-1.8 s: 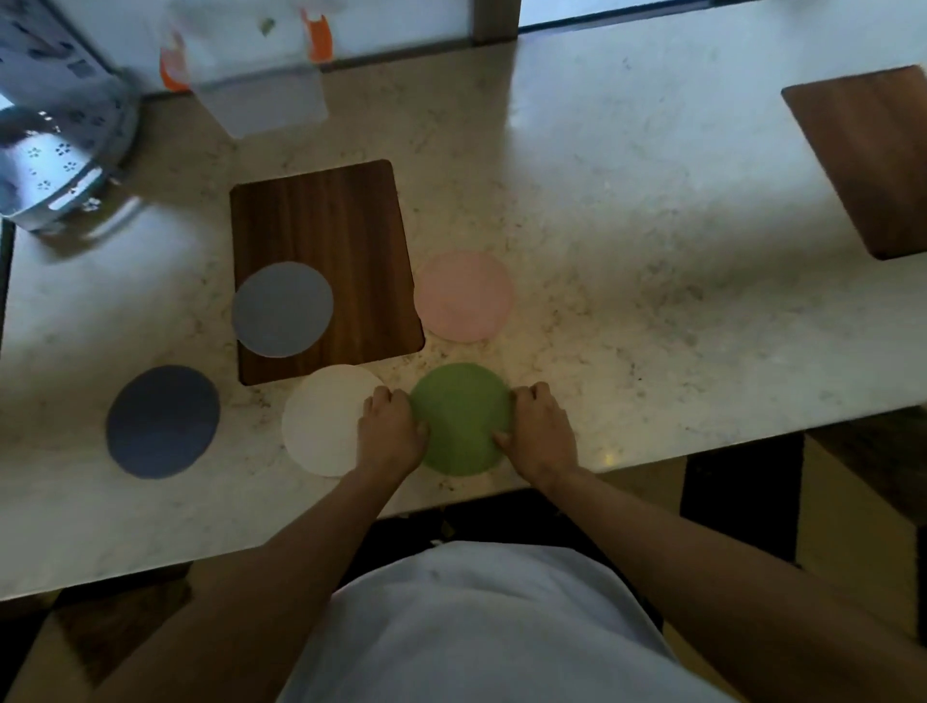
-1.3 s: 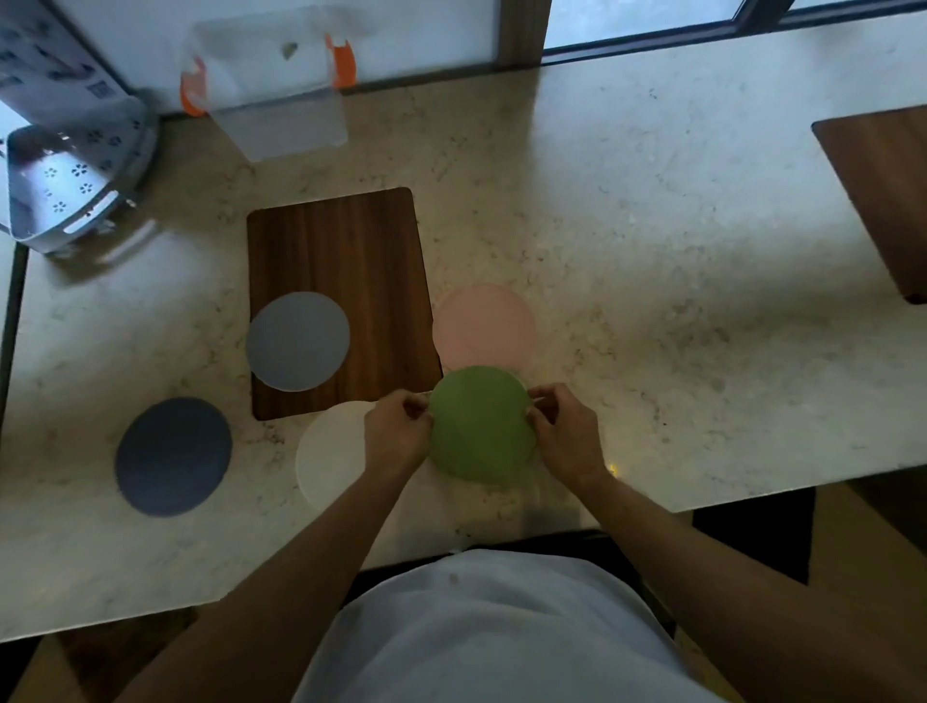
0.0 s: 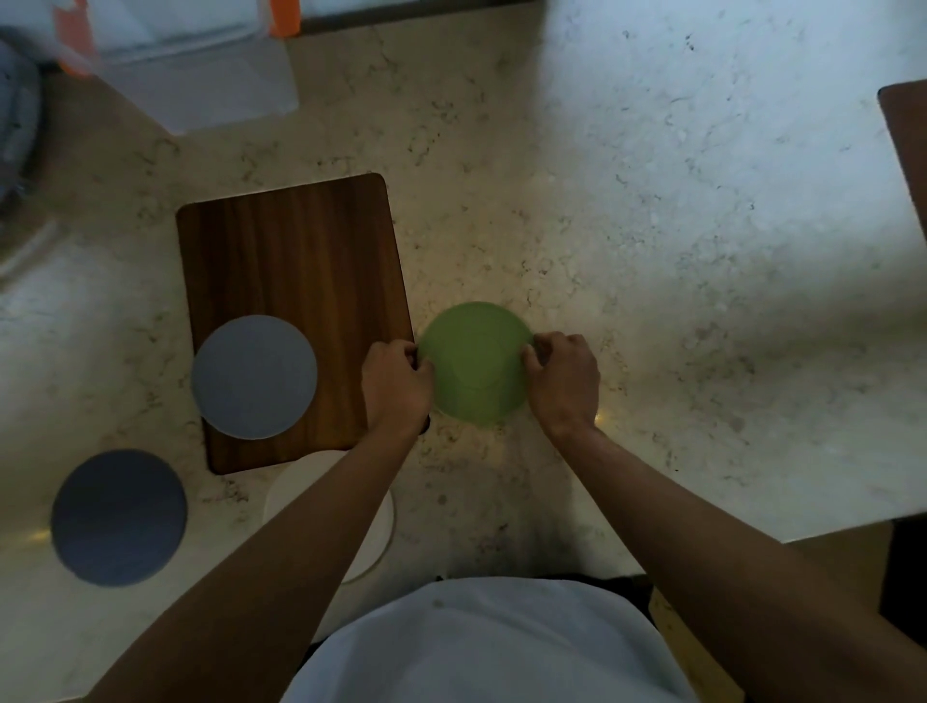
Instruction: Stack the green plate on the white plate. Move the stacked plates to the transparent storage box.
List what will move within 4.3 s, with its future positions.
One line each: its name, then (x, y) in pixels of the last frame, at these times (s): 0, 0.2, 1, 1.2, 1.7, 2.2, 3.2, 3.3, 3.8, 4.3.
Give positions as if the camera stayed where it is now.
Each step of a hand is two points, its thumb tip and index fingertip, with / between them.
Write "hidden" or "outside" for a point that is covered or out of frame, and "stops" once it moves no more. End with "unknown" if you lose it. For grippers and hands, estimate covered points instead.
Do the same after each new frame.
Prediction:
green plate: (477, 361) (474, 362) (400, 434) (347, 485) (323, 520) (325, 518) (297, 495) (286, 481) (241, 384) (243, 379)
left hand: (424, 357)/(416, 352) (422, 358)/(416, 351) (341, 442)/(341, 431) (288, 505)/(291, 490) (266, 546)/(267, 532) (267, 543)/(273, 540) (240, 515)/(237, 512) (224, 495)/(218, 494) (182, 405)/(172, 400) (184, 407)/(175, 418)
right hand: (529, 344)/(536, 339) (532, 344)/(533, 340) (445, 407)/(454, 396) (390, 448)/(398, 434) (368, 483)/(373, 469) (371, 483)/(376, 470) (333, 458)/(341, 455) (319, 437)/(328, 434) (279, 345)/(285, 342) (290, 339)/(303, 333)

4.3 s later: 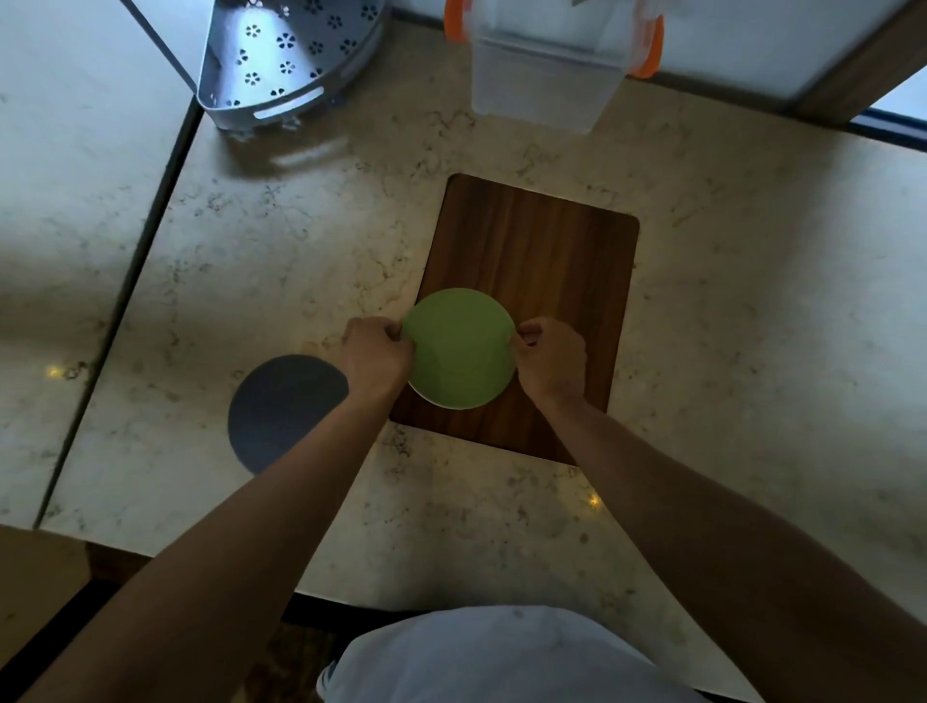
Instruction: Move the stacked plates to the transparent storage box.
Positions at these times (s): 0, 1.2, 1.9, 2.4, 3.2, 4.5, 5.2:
green plate: (458, 348) (343, 400) (287, 421) (285, 423) (288, 425) (560, 240) outside
left hand: (401, 350)/(398, 358) (285, 406)/(300, 392) (235, 433)/(243, 425) (234, 438)/(239, 435) (237, 429)/(237, 413) (502, 210)/(493, 214) outside
right hand: (513, 331)/(521, 329) (393, 362)/(400, 359) (344, 388)/(354, 387) (350, 398)/(353, 408) (342, 396)/(345, 397) (612, 230)/(619, 233) outside

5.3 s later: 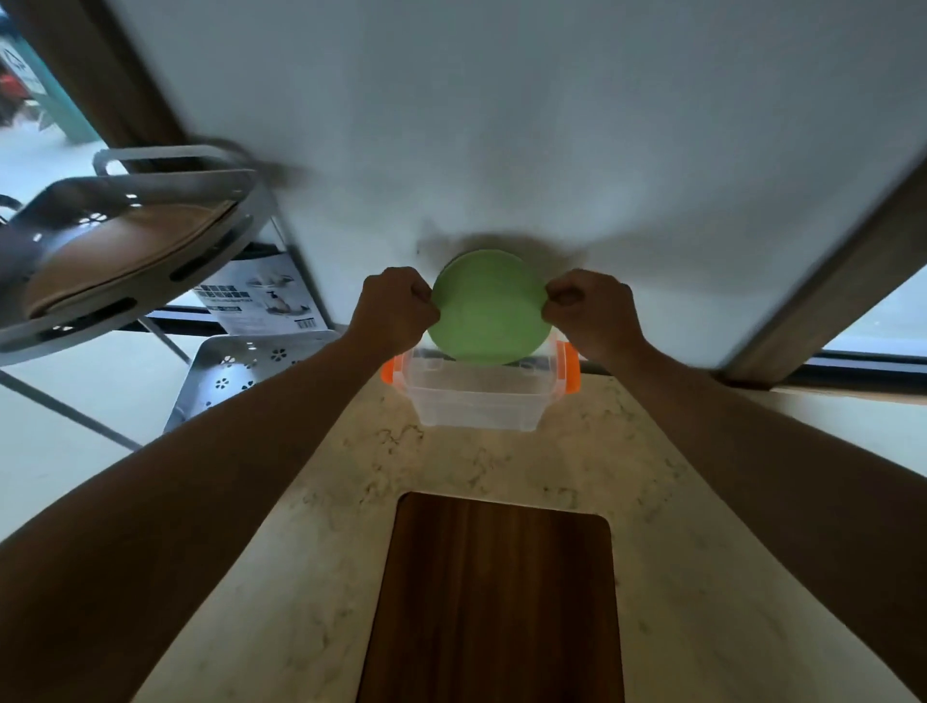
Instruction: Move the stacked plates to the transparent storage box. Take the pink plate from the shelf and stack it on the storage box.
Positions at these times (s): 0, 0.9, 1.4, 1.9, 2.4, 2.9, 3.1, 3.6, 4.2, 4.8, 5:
green plate: (490, 306) (480, 332) (481, 333) (479, 332) (464, 342) stops
pink plates with "Exquisite" lettering: (123, 254) (123, 254) (123, 254) (123, 254) (123, 254) (123, 254) (123, 254) (137, 244) (93, 144) (386, 369) (445, 400)
left hand: (420, 312)/(428, 305) (433, 328)/(432, 322) (435, 325)/(432, 319) (429, 316)/(416, 309) (318, 337)/(314, 335) (23, 356)/(16, 357) outside (54, 300)/(54, 284) outside (281, 351)/(384, 380) (361, 382)/(415, 388)
right hand: (548, 312)/(543, 297) (525, 335)/(531, 326) (529, 336)/(534, 328) (527, 318)/(537, 313) (398, 307)/(410, 323) (165, 299)/(213, 331) (95, 259)/(148, 313) (152, 257)/(166, 277) (16, 126)/(25, 156) (397, 284)/(423, 327) (522, 328)/(495, 347)

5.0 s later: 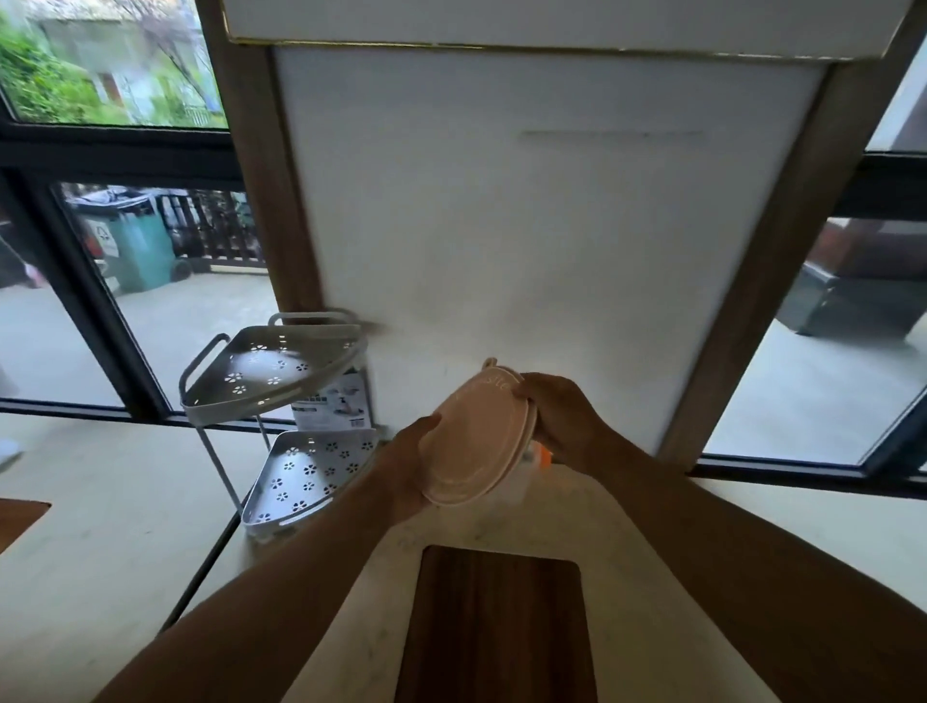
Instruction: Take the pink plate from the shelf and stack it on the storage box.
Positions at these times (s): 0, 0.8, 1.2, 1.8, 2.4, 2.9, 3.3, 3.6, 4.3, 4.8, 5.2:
pink plates with "Exquisite" lettering: (477, 436) (484, 480) (485, 449) (485, 413) (484, 428) (483, 428) (484, 426) (486, 424) (484, 428) stops
left hand: (445, 416)/(463, 428) (453, 460)/(463, 460) (450, 427)/(455, 427) (452, 408)/(450, 406) (448, 418)/(442, 418) (450, 416)/(441, 411) (448, 416)/(438, 406) (448, 422)/(440, 406) (454, 422)/(449, 404) (457, 416)/(454, 408) (452, 416)/(453, 412)
right hand: (515, 390)/(505, 396) (520, 456)/(503, 454) (522, 426)/(514, 422) (515, 404)/(515, 397) (513, 418)/(514, 408) (513, 420)/(516, 412) (511, 429)/(520, 406) (513, 428)/(527, 400) (512, 426)/(519, 409) (508, 424)/(514, 418) (506, 426)/(511, 418)

